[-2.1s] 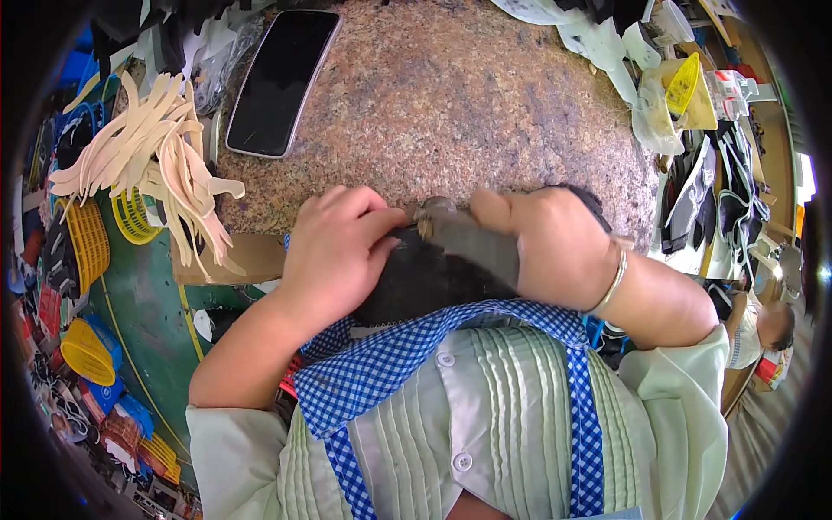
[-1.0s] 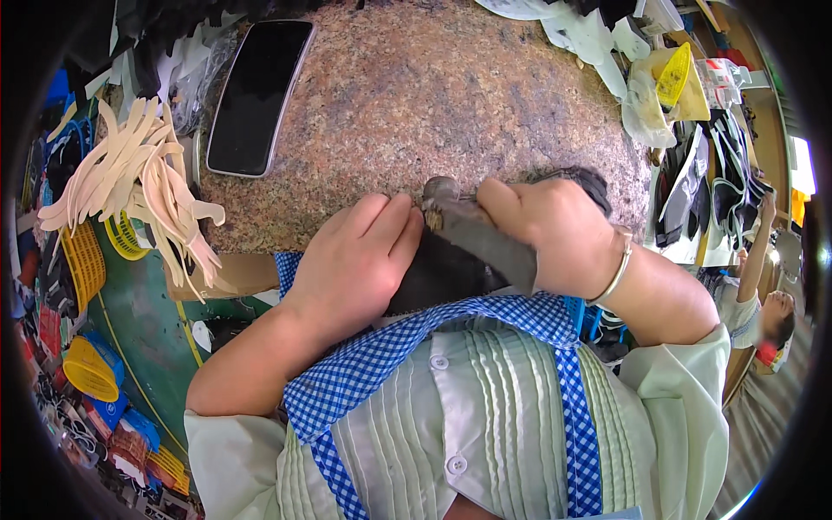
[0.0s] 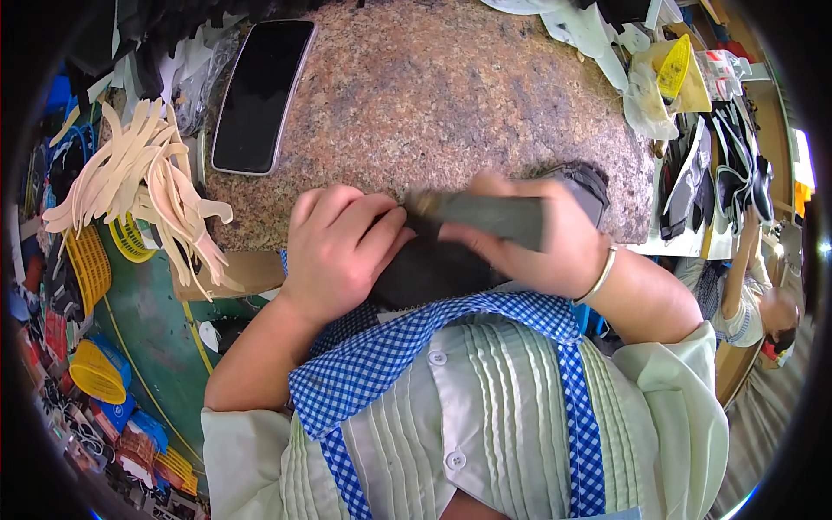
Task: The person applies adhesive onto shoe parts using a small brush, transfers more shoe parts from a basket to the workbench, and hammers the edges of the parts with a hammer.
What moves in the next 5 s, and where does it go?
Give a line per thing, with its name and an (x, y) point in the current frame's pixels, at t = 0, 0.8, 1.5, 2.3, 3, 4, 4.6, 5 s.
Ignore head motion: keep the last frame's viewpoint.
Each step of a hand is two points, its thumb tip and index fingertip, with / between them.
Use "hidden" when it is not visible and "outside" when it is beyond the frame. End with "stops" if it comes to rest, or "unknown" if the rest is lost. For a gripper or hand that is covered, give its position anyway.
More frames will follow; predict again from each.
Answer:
hammer with wooden handle: (478, 214) (459, 219) (469, 107) (514, 99) (487, 92) (487, 92) (448, 73) (642, 124)
black leather shoe upper: (449, 266) (447, 267) (467, 244) (683, 180) (701, 199) stops
black leather shoe upper: hidden hidden outside outside outside (475, 296) (465, 257) (470, 248)
left hand: (400, 241)/(399, 213) (390, 246)/(386, 222) (390, 237)/(378, 213) (504, 91)/(516, 63) (518, 21)/outside (370, 332)/(282, 272) (479, 202)/(488, 180) (489, 196)/(513, 164)
right hand: (462, 239)/(475, 209) (445, 235)/(453, 208) (435, 118)/(456, 97) (694, 175)/(705, 194) outside (519, 292)/(508, 231) (455, 96)/(467, 66) (619, 151)/(616, 129)

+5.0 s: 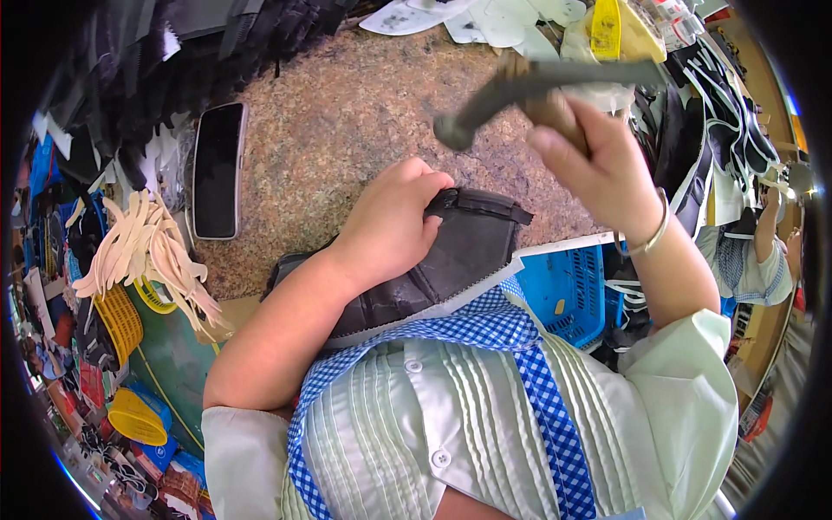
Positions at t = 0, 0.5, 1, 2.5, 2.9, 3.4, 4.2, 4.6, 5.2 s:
hammer with wooden handle: (546, 104) (536, 175) (502, 170) (483, 223) (483, 204) (458, 236) (457, 237) (456, 204) (443, 235)
black leather shoe upper: (413, 270) (418, 271) (414, 272) (412, 277) (408, 279) (404, 285) (399, 283) (392, 284) (398, 281)
left hand: (430, 218)/(445, 182) (429, 219)/(451, 195) (433, 225)/(447, 200) (423, 227)/(422, 209) (413, 245)/(419, 220) (411, 252)/(415, 234) (403, 254)/(397, 229) (394, 256)/(385, 226) (378, 264)/(384, 237)
right hand: (531, 142)/(535, 117) (520, 205)/(524, 192) (493, 201)/(528, 177) (479, 232)/(507, 212) (477, 231)/(504, 208) (462, 240)/(493, 213) (454, 246)/(471, 214) (431, 243)/(449, 204) (427, 248)/(436, 221)

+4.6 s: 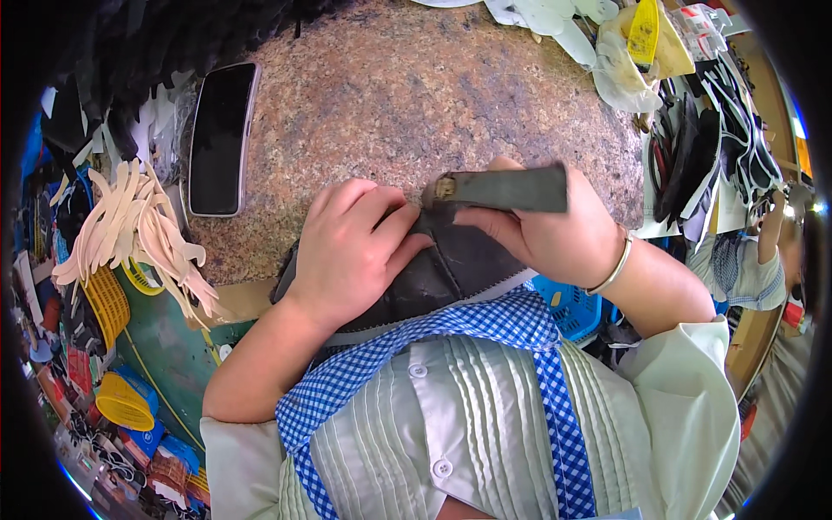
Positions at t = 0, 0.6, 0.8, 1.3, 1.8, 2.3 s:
hammer with wooden handle: (497, 191) (480, 223) (481, 201) (471, 231) (439, 189) (424, 253)
black leather shoe upper: (416, 273) (423, 270) (419, 272) (413, 278) (409, 281) (396, 289)
left hand: (417, 243)/(410, 210) (400, 251)/(408, 222) (389, 250)/(394, 223) (383, 259)/(390, 234) (378, 260)/(378, 234) (366, 253)/(357, 222)
right hand: (464, 231)/(483, 191) (458, 236)/(468, 207) (461, 234)/(482, 203) (450, 242)/(470, 212) (432, 236)/(457, 201) (427, 255)/(443, 224)

